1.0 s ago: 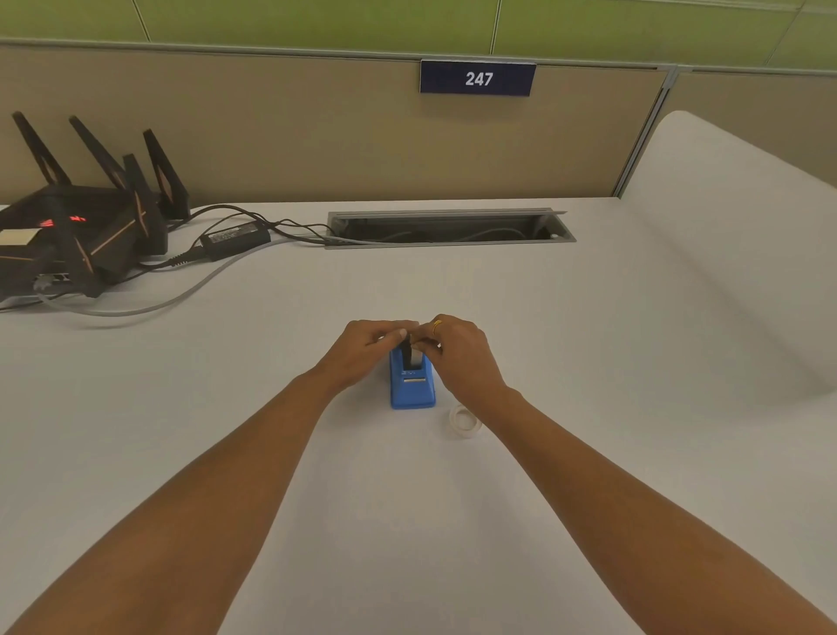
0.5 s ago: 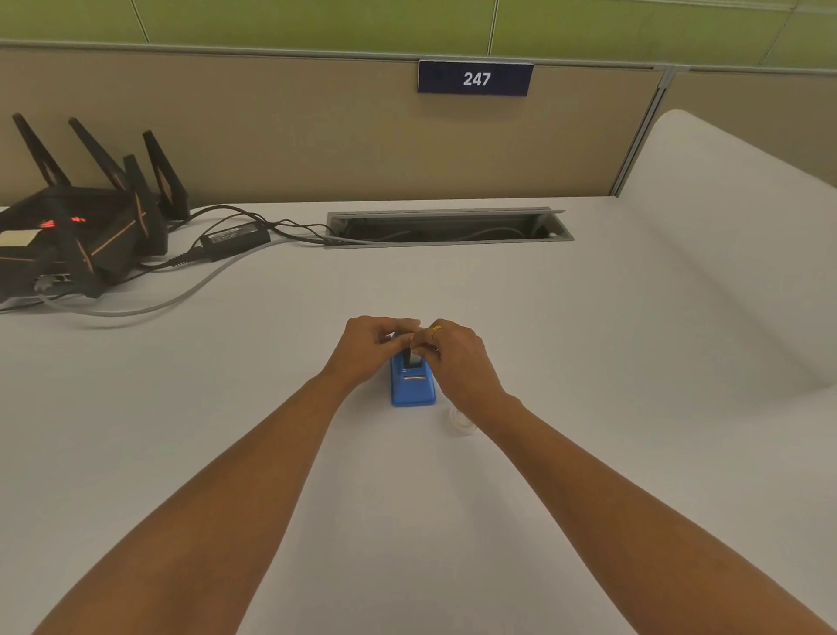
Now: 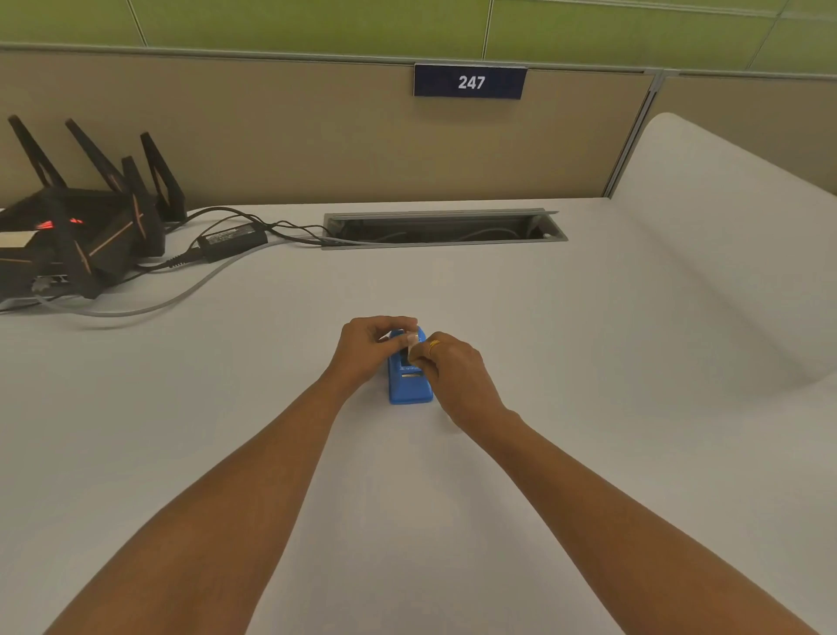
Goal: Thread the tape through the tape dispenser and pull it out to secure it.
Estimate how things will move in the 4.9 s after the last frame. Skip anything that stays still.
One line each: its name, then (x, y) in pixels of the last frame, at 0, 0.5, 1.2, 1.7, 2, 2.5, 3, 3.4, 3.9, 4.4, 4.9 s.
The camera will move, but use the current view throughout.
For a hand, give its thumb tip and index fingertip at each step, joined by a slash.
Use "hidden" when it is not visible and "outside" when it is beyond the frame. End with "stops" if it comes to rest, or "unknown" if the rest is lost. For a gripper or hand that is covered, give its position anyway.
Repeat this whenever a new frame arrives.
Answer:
left hand: (414, 336)/(419, 322) (413, 348)/(419, 327) (413, 344)/(418, 328) (413, 346)/(419, 330) (414, 346)/(420, 331) (415, 346)/(418, 332) (416, 347)/(419, 331) (414, 348)/(420, 330) (415, 349)/(415, 325) (413, 350)/(413, 323) (384, 339)/(394, 319)
right hand: (416, 352)/(413, 356) (417, 376)/(415, 369) (432, 415)/(415, 390) (423, 424)/(413, 404) (424, 420)/(412, 402) (432, 409)/(423, 400) (408, 369)/(418, 363) (415, 382)/(419, 370) (415, 382)/(420, 371) (413, 384)/(422, 368) (442, 352)/(436, 351)

